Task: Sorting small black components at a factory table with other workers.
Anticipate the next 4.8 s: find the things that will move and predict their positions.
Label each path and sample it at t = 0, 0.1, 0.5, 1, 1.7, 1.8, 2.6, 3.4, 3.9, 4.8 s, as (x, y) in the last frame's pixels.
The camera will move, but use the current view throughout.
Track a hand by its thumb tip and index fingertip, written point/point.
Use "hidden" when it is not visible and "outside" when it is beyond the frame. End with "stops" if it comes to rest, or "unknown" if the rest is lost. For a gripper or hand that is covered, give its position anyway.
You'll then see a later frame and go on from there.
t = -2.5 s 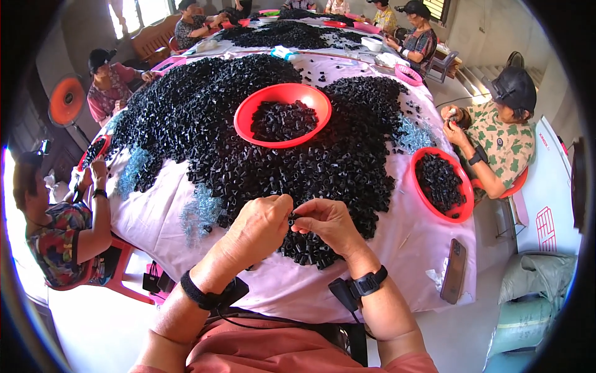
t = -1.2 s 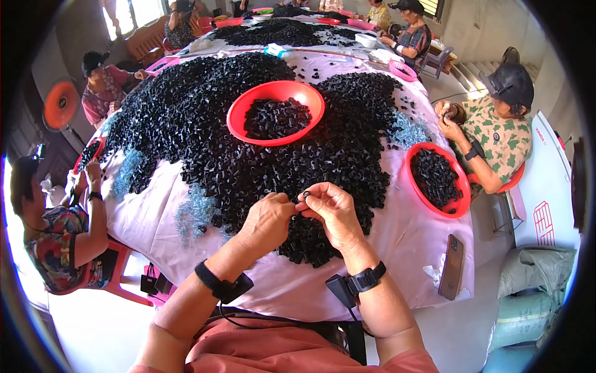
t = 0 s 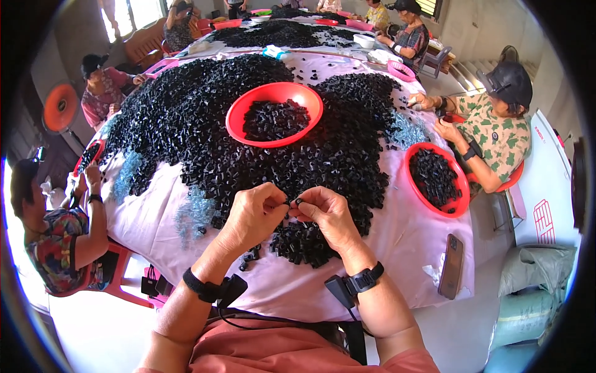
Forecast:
left hand: (282, 209)/(281, 204) (286, 210)/(284, 206) (287, 210)/(288, 205) (284, 201)/(289, 192) (289, 202)/(295, 195) (289, 202)/(295, 195) (299, 213)/(298, 191) (299, 215)/(296, 196) (299, 210)/(294, 197) (280, 207)/(286, 199)
right hand: (300, 203)/(300, 199) (299, 204)/(298, 200) (299, 205)/(297, 200) (297, 206)/(295, 201) (298, 202)/(293, 196) (298, 202)/(292, 197) (302, 198)/(296, 201) (300, 203)/(296, 207) (310, 192)/(302, 203) (324, 182)/(316, 185)

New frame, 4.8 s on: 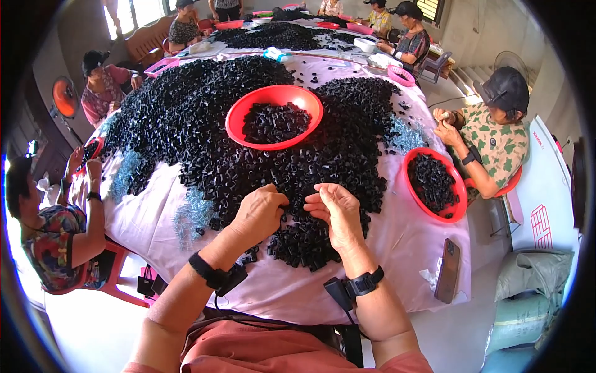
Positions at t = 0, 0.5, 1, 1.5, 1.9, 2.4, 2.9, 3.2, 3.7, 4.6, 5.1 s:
small black plastic component: hidden hidden hidden hidden (303, 197) (320, 187) (313, 191) (301, 199) (301, 197) (305, 195) (311, 192)
left hand: (279, 210)/(284, 202) (279, 221)/(277, 211) (275, 215)/(277, 207) (284, 215)/(284, 206) (292, 202)/(294, 197) (293, 202)/(302, 195) (283, 202)/(288, 197) (286, 200)/(290, 193) (295, 194)/(296, 189) (291, 201)/(294, 196) (284, 218)/(285, 214)

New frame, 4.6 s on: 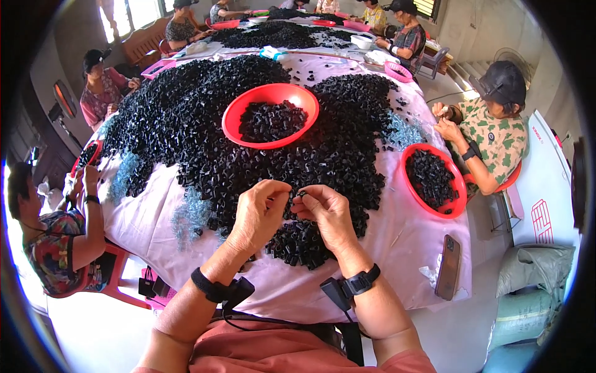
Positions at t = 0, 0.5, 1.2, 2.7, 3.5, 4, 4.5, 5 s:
small black plastic component: (302, 194) (307, 190) (301, 196) (296, 201) hidden hidden hidden (289, 205)
left hand: (287, 200)/(290, 195) (281, 217)/(283, 213) (279, 209)/(280, 204) (288, 204)/(295, 192) (297, 214)/(299, 192) (296, 212)/(293, 192) (295, 210)/(299, 193) (291, 213)/(288, 197)
right hand: (304, 196)/(299, 192) (308, 192)/(305, 188) (303, 197)/(299, 194) (297, 201)/(293, 198) (300, 199)/(292, 201) (299, 200)/(291, 205) (300, 198)/(293, 205) (316, 186)/(304, 192)

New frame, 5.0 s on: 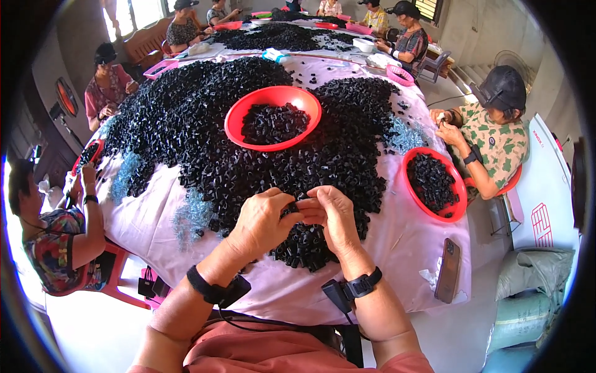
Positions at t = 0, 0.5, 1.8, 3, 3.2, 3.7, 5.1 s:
small black plastic component: hidden hidden (293, 207) (297, 204) (297, 204) (299, 207) (305, 204)
left hand: (293, 215)/(290, 199) (284, 197)/(290, 187) (288, 212)/(290, 195) (238, 267)/(235, 259) (247, 271)/(242, 256) (262, 252)/(259, 240) (255, 214)/(262, 205)
right hand: (319, 189)/(307, 195) (329, 183)/(317, 185) (299, 206)/(297, 202) (300, 206)/(297, 202) (300, 206)/(297, 203) (301, 208)/(300, 203) (309, 205)/(306, 200)

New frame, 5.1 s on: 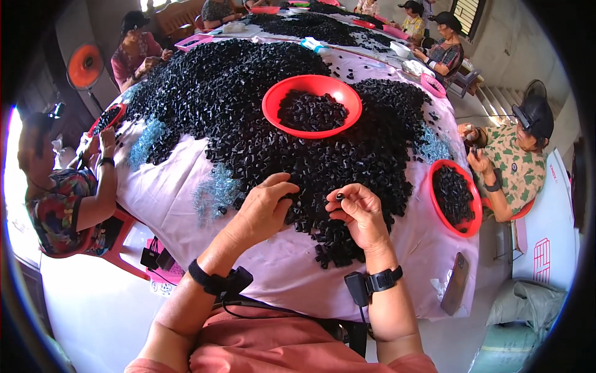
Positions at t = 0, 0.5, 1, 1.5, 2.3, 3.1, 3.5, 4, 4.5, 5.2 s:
small black plastic component: (340, 197) (331, 201) (328, 203) (321, 207) hidden hidden (324, 206) (318, 209) (317, 208) (324, 205)
left hand: (287, 198)/(296, 191) (271, 241)/(269, 236) (268, 231)/(270, 227) (311, 202)/(315, 199) (322, 207)/(325, 200) (310, 199)/(313, 193) (301, 194)/(304, 191) (311, 201)/(314, 191) (310, 199)/(307, 197) (312, 205)/(314, 201)
right hand: (343, 198)/(341, 193) (334, 203)/(333, 198) (331, 205)/(329, 201) (324, 208)/(320, 204) (322, 212)/(322, 209) (319, 210)/(318, 211) (327, 203)/(325, 200) (319, 213)/(313, 204) (320, 211)/(318, 206) (323, 207)/(322, 203)

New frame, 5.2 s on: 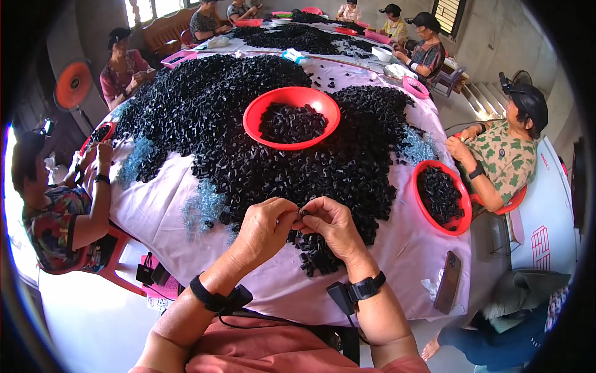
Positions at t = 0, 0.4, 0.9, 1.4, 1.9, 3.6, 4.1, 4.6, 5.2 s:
left hand: (292, 215)/(294, 210) (292, 211)/(296, 207) (281, 217)/(286, 212) (274, 235)/(277, 232) (281, 232)/(282, 232) (268, 219)/(277, 216) (264, 218)/(268, 217) (272, 220)/(274, 218) (276, 221)/(277, 216)

